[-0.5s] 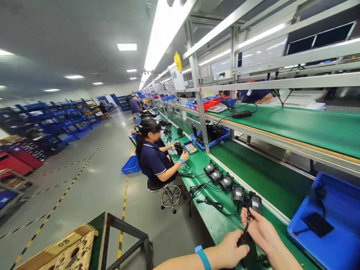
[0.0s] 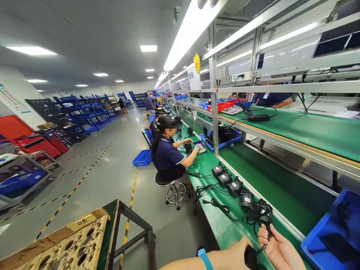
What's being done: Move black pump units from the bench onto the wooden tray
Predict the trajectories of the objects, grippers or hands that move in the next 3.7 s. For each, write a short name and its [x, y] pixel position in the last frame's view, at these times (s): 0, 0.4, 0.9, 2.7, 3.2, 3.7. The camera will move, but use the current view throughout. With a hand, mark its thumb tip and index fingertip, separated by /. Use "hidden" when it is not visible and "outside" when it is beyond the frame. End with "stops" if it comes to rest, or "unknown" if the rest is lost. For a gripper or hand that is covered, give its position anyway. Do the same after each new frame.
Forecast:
black power box with green circuit board: [251, 257] [237, 266] hidden outside hidden hidden
left hand: outside/[253, 249] [254, 262]/[241, 248] unknown
right hand: [265, 224]/[264, 223] [270, 227]/[273, 233] [256, 211]/[269, 220] unknown

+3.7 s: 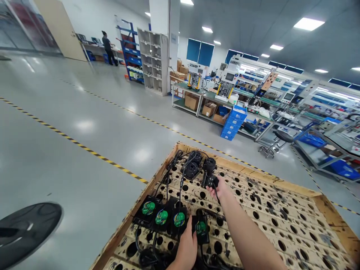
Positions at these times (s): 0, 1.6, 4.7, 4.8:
left hand: [192, 232]/[189, 217] [201, 240]/[206, 217] unknown
right hand: [216, 177]/[209, 182] outside/[231, 267] unknown

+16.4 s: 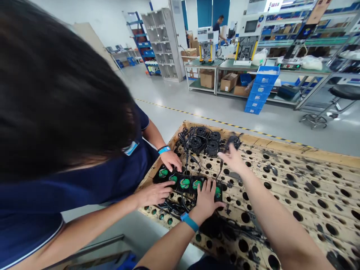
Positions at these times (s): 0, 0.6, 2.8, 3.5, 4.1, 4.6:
black power box with green circuit board: [217, 192] [213, 194] [209, 199] [209, 199] [209, 199] [207, 207]
left hand: [224, 203]/[214, 181] [216, 203]/[212, 183] outside [191, 248]/[199, 230] [202, 246]/[200, 226] [196, 253]/[199, 223]
right hand: [221, 153]/[226, 148] [245, 248]/[240, 237] unknown

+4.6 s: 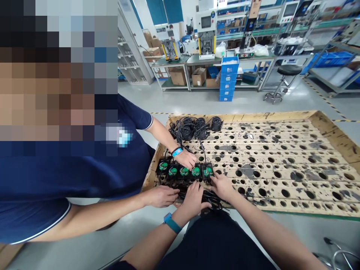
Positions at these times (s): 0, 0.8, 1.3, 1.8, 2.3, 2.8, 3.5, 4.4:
left hand: [209, 208]/[205, 188] [209, 199]/[207, 184] [203, 204]/[203, 191] [211, 181]/[206, 167] [205, 172]/[202, 164] [206, 178]/[202, 164] [188, 178]/[184, 166] [170, 182]/[176, 161]
right hand: [211, 186]/[211, 175] [229, 193]/[221, 184] [227, 204]/[226, 190] [247, 229]/[252, 223] [248, 230]/[250, 227] [248, 230]/[249, 227] [217, 213]/[215, 218] [220, 204]/[219, 204]

